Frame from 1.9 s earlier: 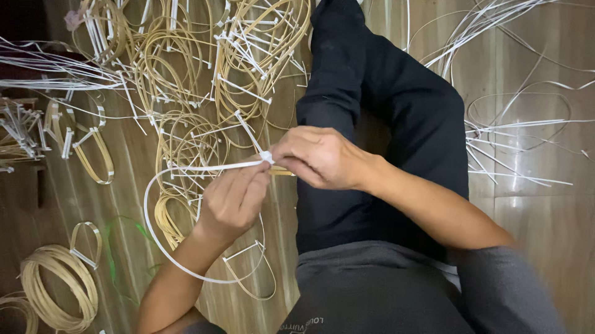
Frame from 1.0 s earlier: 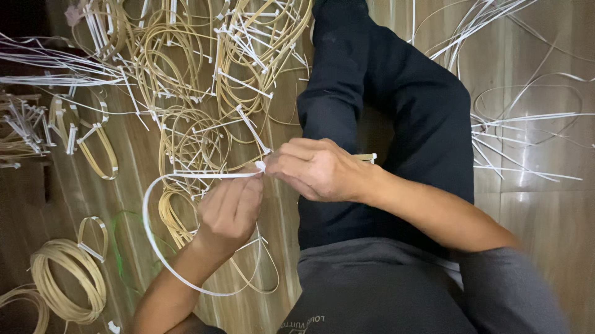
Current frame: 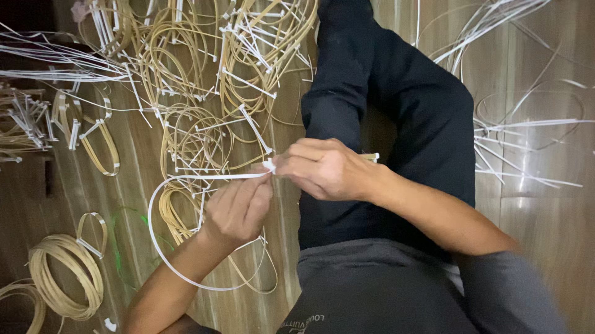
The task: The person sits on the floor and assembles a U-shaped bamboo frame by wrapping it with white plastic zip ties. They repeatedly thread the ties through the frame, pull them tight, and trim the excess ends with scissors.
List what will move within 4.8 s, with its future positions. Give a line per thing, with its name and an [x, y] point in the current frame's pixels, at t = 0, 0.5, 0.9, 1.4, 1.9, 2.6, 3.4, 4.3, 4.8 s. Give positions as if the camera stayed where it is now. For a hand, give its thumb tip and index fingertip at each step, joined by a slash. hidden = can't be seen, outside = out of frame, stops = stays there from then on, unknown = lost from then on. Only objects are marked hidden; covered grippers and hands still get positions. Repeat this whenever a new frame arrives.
U-shaped bamboo frame: [318, 163] [312, 172] [296, 174] [299, 169] [302, 162] [317, 185] [324, 158] [339, 161] [333, 164]
long white plastic tie: [153, 237] [173, 235] [257, 117] [214, 110] [234, 107] [240, 230] [239, 224] [251, 228] [257, 250]
left hand: [261, 182]/[258, 181] [279, 158]/[283, 157] [43, 72]/[19, 57] [221, 109]/[231, 111] [249, 109]/[255, 113] [295, 181]/[295, 175] [312, 181]/[320, 161] [313, 179]/[316, 179] [309, 182]/[311, 169]
right hand: [287, 178]/[279, 170] [309, 177]/[305, 174] [316, 176]/[315, 177] [318, 175]/[317, 174] [322, 170]/[321, 171] [328, 166]/[324, 171] [344, 180]/[336, 185] [321, 183]/[323, 202] [315, 188]/[312, 196]

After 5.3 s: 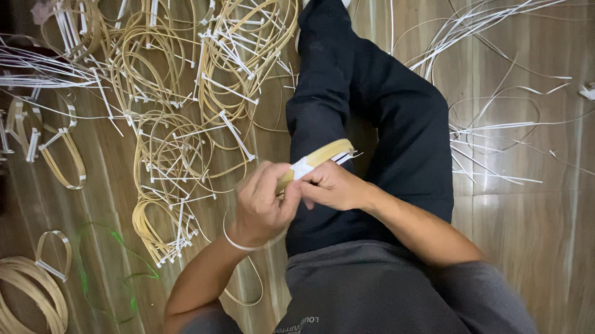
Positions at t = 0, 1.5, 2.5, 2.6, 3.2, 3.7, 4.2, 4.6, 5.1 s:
U-shaped bamboo frame: [311, 163] [272, 227] [278, 224] [275, 227] [263, 249] [267, 254] [268, 256] [268, 253] [267, 251]
long white plastic tie: [242, 248] [268, 240] hidden hidden [249, 206] [243, 200] [244, 202] [246, 204] [249, 204]
left hand: [280, 177]/[273, 167] [313, 209]/[311, 196] unknown
right hand: [294, 189]/[291, 196] [338, 208]/[328, 197] [346, 204]/[337, 194] [345, 206]/[335, 196] [338, 217]/[327, 211] [341, 221]/[329, 214] stops

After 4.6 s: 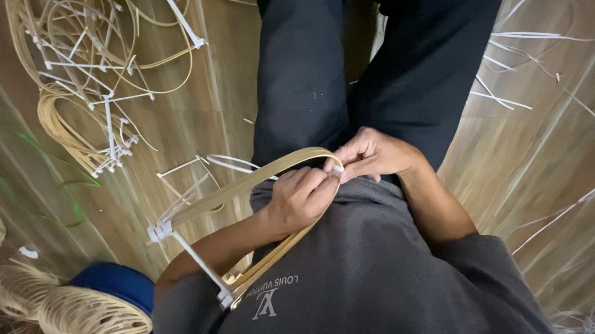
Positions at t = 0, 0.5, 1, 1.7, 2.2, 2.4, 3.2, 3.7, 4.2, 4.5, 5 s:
U-shaped bamboo frame: [247, 218] [246, 216] [244, 218] [244, 217] [243, 214] [240, 216] [245, 217] [251, 225] [239, 225] [249, 230] [252, 233]
long white plastic tie: [212, 158] [216, 160] [241, 144] [235, 141] [234, 139] [229, 144] [218, 157] [223, 149] [275, 117] [291, 109] [266, 157]
left hand: [331, 183]/[332, 180] [325, 190]/[327, 180] [332, 182]/[330, 175] [332, 181]/[332, 176] [331, 182]/[332, 178] [331, 182]/[332, 177] [327, 166]/[321, 159] [323, 165]/[317, 167] [251, 142]/[252, 136] [304, 152]/[301, 146] [313, 157]/[309, 153]
right hand: [340, 176]/[326, 167] [340, 175]/[325, 167] [339, 176]/[324, 167] [338, 176]/[322, 167] [337, 175]/[320, 166] [336, 175]/[321, 166] [335, 175]/[320, 168] [336, 175]/[321, 167] [328, 175]/[312, 165] stops

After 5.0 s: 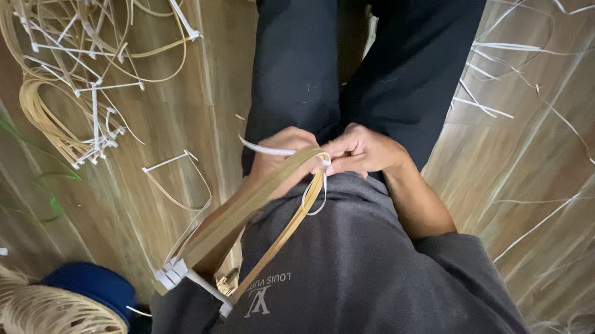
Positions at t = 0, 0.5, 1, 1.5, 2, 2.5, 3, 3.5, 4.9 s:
U-shaped bamboo frame: [251, 226] [242, 223] [245, 224] [245, 225] [247, 110] [255, 93] [321, 89] [314, 83] [304, 79]
long white plastic tie: [268, 150] [220, 78] [223, 138] [256, 122] outside [201, 218] [331, 172] [325, 156] [323, 158]
left hand: [315, 152]/[311, 148] [224, 83]/[218, 74] [308, 151]/[308, 148] [298, 129]/[297, 123] [75, 120]/[102, 134] [280, 167]/[282, 163] [362, 147]/[363, 142] [373, 139]/[375, 130] [369, 122]/[365, 121]
right hand: [328, 171]/[312, 162] [322, 173]/[306, 161] [322, 168]/[308, 164] [326, 170]/[311, 161] [465, 88]/[462, 62] [409, 96]/[408, 99] [404, 95]/[407, 99] [418, 102]/[421, 108] [380, 179]/[373, 202]

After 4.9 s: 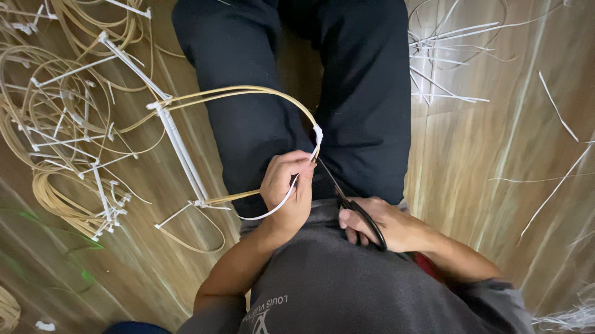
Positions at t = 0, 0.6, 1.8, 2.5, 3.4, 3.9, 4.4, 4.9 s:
U-shaped bamboo frame: [240, 144] [240, 147] [263, 149] [273, 154] [270, 147] stops
long white plastic tie: [277, 207] [278, 207] [256, 206] [267, 218] [311, 136] [336, 189] [322, 167] [315, 176]
black scissors: [348, 204] [345, 189] hidden hidden hidden hidden hidden hidden
left hand: [313, 162]/[307, 163] [312, 161]/[308, 163] [301, 181]/[300, 178] [306, 193]/[301, 193] [214, 176]/[208, 163] [318, 190]/[327, 186] [304, 171]/[307, 167] [298, 174]/[289, 168]
right hand: [342, 209]/[347, 228] [335, 193]/[345, 214] [406, 89]/[410, 94] [326, 173]/[315, 164] [522, 83]/[562, 49] [349, 188]/[335, 182] [343, 172]/[336, 159] [335, 172]/[320, 147]

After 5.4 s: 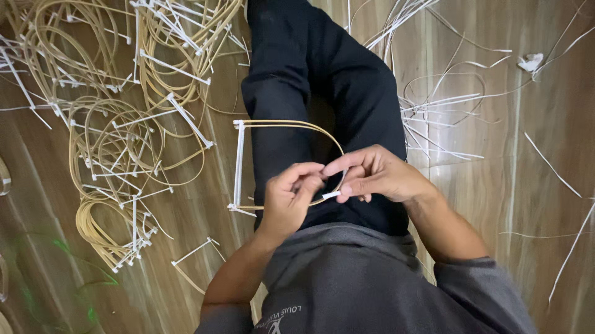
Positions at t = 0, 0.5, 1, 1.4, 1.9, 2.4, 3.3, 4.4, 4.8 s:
U-shaped bamboo frame: [288, 165] [288, 165] [288, 165] [288, 165] [288, 165] [285, 162] [250, 141] [274, 154] [267, 156]
long white plastic tie: [332, 195] [339, 190] [336, 202] [325, 198] [325, 198] [334, 167] [370, 187] [306, 164] [299, 166]
left hand: [315, 177]/[319, 167] [319, 171]/[323, 159] [319, 173]/[321, 160] [318, 174]/[322, 162] [320, 177]/[326, 167] [311, 195]/[311, 191] [250, 180]/[260, 178] [284, 200]/[289, 204] [281, 209]/[285, 205]
right hand: [346, 186]/[329, 173] [351, 186]/[323, 165] [344, 195]/[320, 170] [337, 193]/[319, 172] [338, 195]/[320, 175] [348, 166]/[339, 150] [271, 213]/[274, 204] [276, 196]/[272, 157] [267, 195]/[263, 157]

